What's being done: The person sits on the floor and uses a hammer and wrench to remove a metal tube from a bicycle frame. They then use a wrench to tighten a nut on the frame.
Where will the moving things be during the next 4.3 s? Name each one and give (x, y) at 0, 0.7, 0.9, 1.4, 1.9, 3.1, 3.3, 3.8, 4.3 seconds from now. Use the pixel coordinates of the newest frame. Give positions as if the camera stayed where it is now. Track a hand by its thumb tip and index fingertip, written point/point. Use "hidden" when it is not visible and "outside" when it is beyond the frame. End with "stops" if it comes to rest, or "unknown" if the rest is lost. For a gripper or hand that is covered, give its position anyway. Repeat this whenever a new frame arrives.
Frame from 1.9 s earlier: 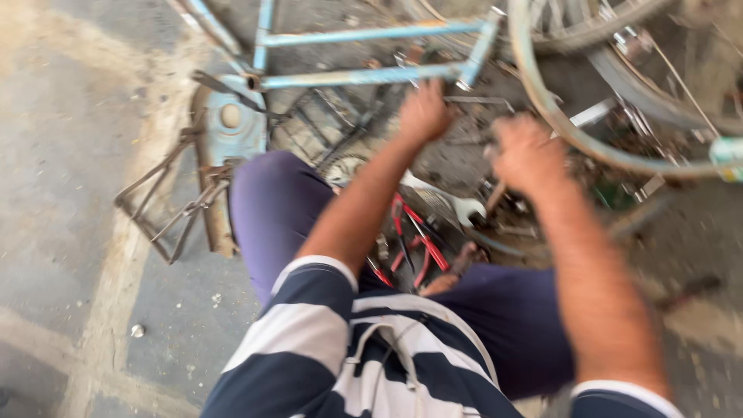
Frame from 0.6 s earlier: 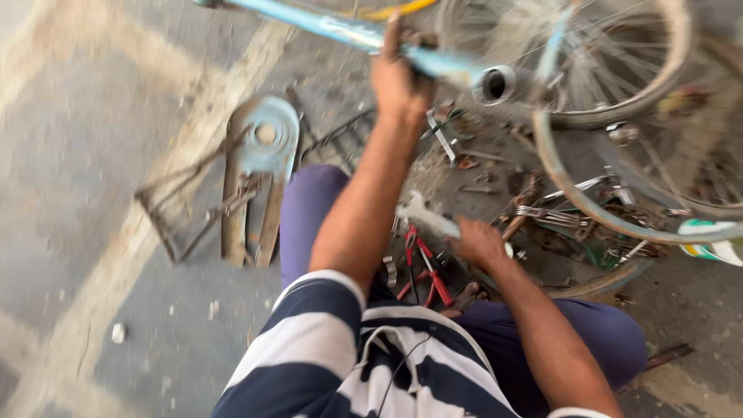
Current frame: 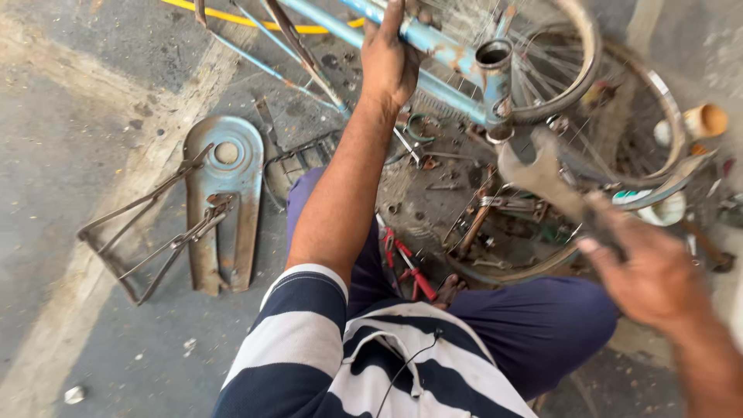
light blue bicycle frame: (377, 29) (376, 13) (382, 15) (387, 18) (392, 19) (384, 28) (380, 22) (433, 63) (479, 98)
large flat double-ended wrench: (569, 200) (554, 105) (548, 62) (565, 70) (580, 78) (657, 169) (587, 190) (426, 202) (400, 237)
left hand: outside/(399, 0) (411, 0)/outside (414, 0)/outside (410, 6)/(417, 4) (414, 9)/(423, 5) (413, 17)/(431, 31) (411, 15)/(425, 30) unknown
right hand: (584, 238)/(601, 192) (600, 73)/(625, 2) (578, 90)/(595, 31) (589, 92)/(613, 39) (562, 107)/(584, 48) (628, 169)/(631, 143) (555, 195)/(550, 193) (415, 223)/(420, 213) (402, 220)/(415, 198)

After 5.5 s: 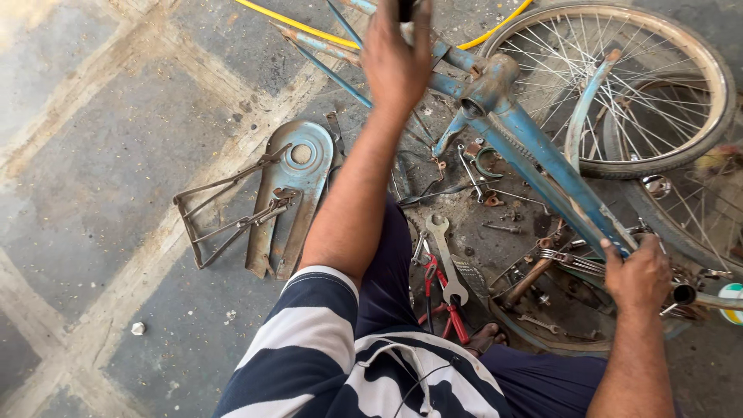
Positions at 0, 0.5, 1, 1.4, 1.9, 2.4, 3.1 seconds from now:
left hand: (426, 11)/(408, 5) (434, 45)/(421, 45) (429, 54)/(420, 45) (437, 43)/(427, 30) (436, 49)/(425, 36) (428, 46)/(415, 34) (440, 53)/(424, 40)
right hand: (604, 244)/(639, 246) (604, 244)/(643, 243) (607, 241)/(645, 240) (605, 241)/(643, 236) (605, 243)/(641, 238) (603, 230)/(641, 228) (581, 219)/(613, 214)

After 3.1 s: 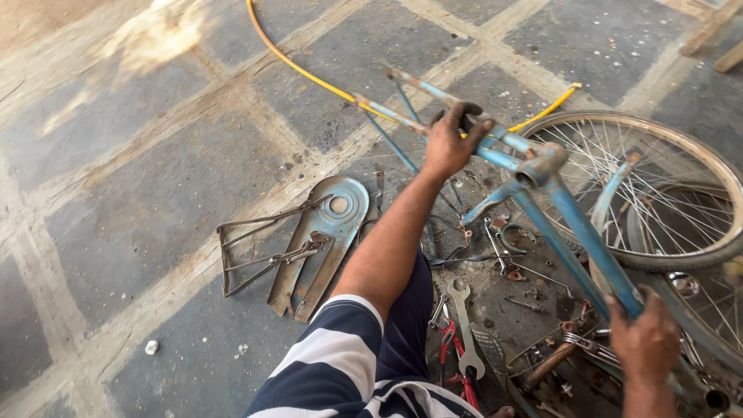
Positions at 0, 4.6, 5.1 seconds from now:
light blue bicycle frame: (555, 192) (539, 347) (549, 314)
right hand: (609, 299)/(643, 301) (535, 367)/(546, 372) (519, 338)/(539, 324)

